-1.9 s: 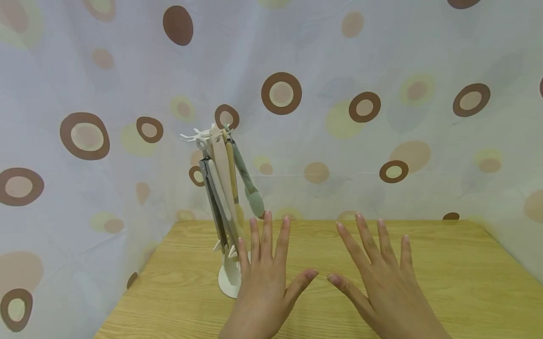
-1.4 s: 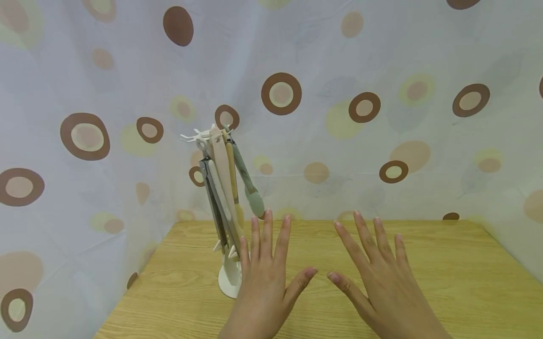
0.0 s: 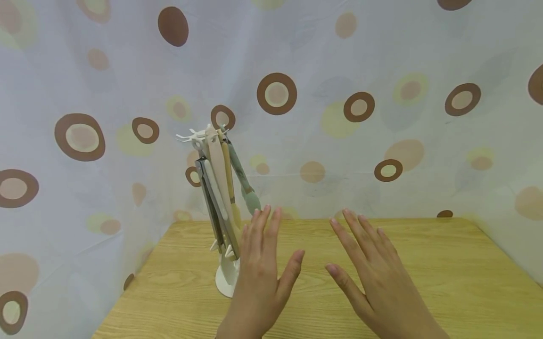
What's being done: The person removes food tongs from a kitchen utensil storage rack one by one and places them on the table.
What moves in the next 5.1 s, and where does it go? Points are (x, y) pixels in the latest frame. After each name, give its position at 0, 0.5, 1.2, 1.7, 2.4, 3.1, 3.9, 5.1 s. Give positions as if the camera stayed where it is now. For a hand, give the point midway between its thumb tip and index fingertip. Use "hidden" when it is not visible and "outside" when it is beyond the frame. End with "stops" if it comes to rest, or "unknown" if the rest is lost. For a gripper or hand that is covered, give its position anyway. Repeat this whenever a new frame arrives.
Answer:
left hand: (296, 227) (283, 215) (250, 197) (230, 183) (205, 147) (202, 139) stops

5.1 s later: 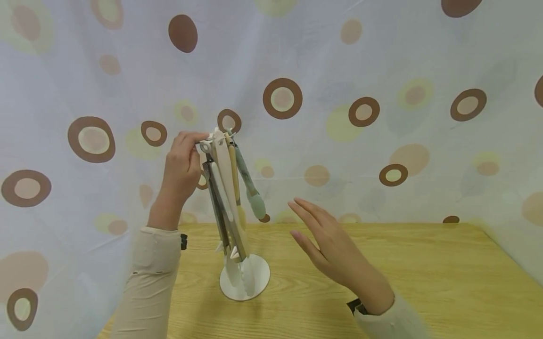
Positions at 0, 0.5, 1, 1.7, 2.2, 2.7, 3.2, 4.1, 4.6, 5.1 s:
green silicone-tipped tongs: (247, 178) (247, 178) (247, 178) (247, 178) (247, 178) (248, 178) (250, 180) (255, 177) (261, 178) (269, 176)
right hand: (297, 216) (285, 205) (277, 196) (263, 183) (259, 180) (254, 173) (256, 175) (262, 173) (268, 174) (276, 172)

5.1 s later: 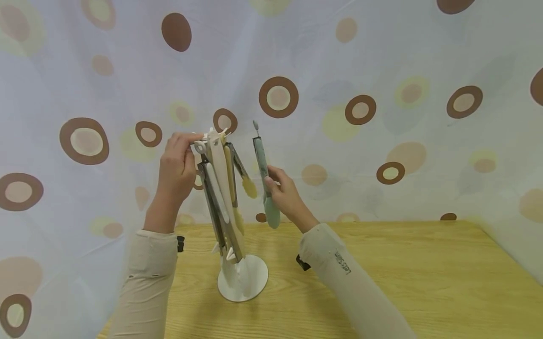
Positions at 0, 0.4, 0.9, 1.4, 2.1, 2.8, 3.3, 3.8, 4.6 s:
green silicone-tipped tongs: (266, 176) (278, 176) (289, 178) (306, 183) (326, 187) (359, 198) (379, 208) (402, 223) (432, 247)
right hand: (273, 172) (285, 170) (296, 172) (311, 176) (331, 181) (363, 192) (381, 202) (405, 214) (430, 235)

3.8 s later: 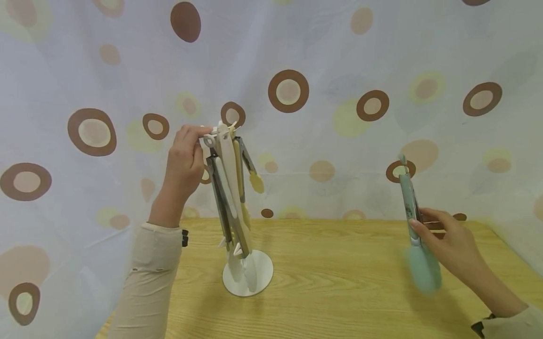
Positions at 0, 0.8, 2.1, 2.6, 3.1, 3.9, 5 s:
green silicone-tipped tongs: (414, 223) (437, 244) (445, 273) (441, 276) (432, 276) (436, 288) (438, 287)
right hand: (417, 214) (441, 236) (448, 259) (445, 264) (441, 273) (441, 279) (442, 280)

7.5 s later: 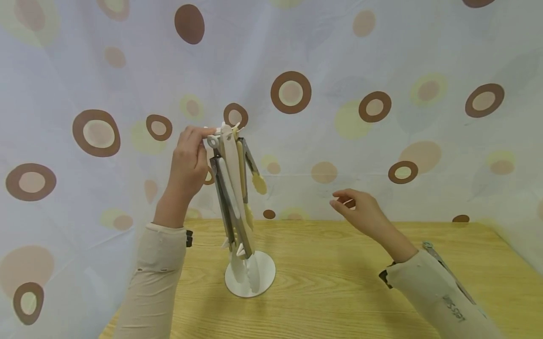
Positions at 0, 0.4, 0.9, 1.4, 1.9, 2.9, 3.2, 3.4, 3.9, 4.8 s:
right hand: (336, 198) (322, 186) (306, 184) (295, 184) (281, 182) (257, 172) (256, 170) (254, 169) (254, 168) (258, 166)

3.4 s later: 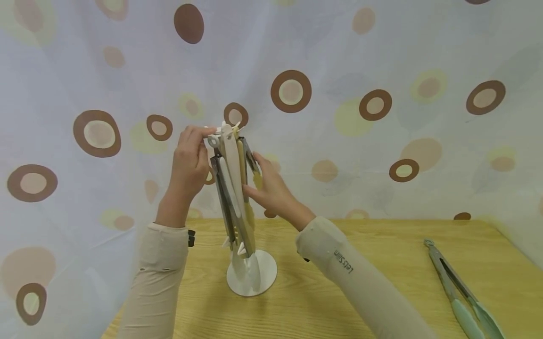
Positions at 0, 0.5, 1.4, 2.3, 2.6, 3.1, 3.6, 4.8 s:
yellow silicone-tipped tongs: (249, 171) (250, 172) (256, 170) (266, 170) (271, 170) (279, 171) (285, 175) (309, 178)
right hand: (255, 168) (255, 168) (259, 165) (269, 162) (274, 163) (282, 165) (287, 168) (312, 172)

